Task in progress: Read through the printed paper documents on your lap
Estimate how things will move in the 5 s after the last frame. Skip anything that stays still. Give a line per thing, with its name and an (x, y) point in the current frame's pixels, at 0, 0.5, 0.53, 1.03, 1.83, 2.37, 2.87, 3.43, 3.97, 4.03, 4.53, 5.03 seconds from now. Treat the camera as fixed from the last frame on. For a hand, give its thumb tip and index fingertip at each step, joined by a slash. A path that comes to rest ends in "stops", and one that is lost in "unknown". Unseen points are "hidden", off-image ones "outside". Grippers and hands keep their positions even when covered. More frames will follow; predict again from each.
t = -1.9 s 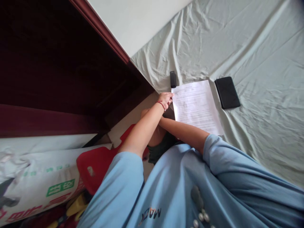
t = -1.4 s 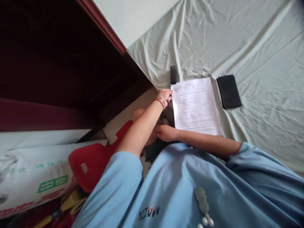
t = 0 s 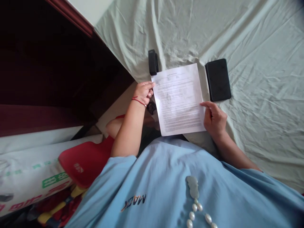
right hand: (207, 108)/(201, 105) (208, 112)/(202, 114) (208, 112)/(202, 113) (208, 111)/(203, 113) (209, 110)/(203, 112) (209, 110)/(202, 111) (209, 110)/(203, 111) (209, 110)/(203, 112) (211, 109)/(205, 110) (212, 108)/(207, 109) (213, 103)/(208, 103) (205, 120)/(192, 108)

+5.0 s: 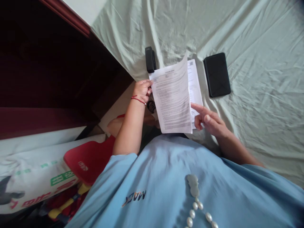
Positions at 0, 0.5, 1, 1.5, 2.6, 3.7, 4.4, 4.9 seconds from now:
right hand: (203, 116)/(190, 105) (198, 112)/(192, 111) (203, 107)/(199, 96) (201, 107)/(197, 96) (203, 107)/(201, 100) (205, 106)/(205, 106) (205, 109)/(204, 112) (200, 108)/(201, 112)

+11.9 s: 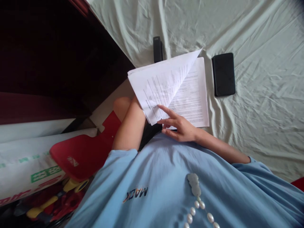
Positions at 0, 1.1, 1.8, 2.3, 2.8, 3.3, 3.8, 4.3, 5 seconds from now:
stack of printed white papers: (177, 91) (177, 91) (181, 92) stops
right hand: (163, 132)/(156, 126) (162, 126)/(159, 119) (157, 140)/(151, 138) (184, 143)/(177, 135) (205, 110)/(211, 95) (204, 111)/(207, 103) (207, 112)/(206, 103) (209, 111)/(208, 101) (206, 111)/(205, 103)

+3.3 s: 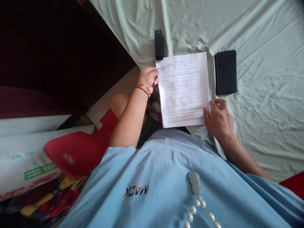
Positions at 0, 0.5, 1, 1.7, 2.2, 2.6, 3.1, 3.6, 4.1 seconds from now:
stack of printed white papers: (184, 90) (183, 90) (183, 91) (183, 91) (183, 97) stops
left hand: (164, 71)/(158, 72) (163, 70)/(158, 71) (164, 69)/(158, 71) (162, 70)/(157, 71) (159, 80)/(155, 81) (159, 81)/(154, 85) (159, 80)/(154, 84) (165, 100)/(160, 106) (168, 120)/(164, 127)
right hand: (205, 109)/(208, 102) (208, 110)/(207, 101) (209, 109)/(209, 99) (206, 109)/(206, 101) (208, 98)/(206, 94) (186, 103)/(182, 94) (194, 116)/(190, 105) stops

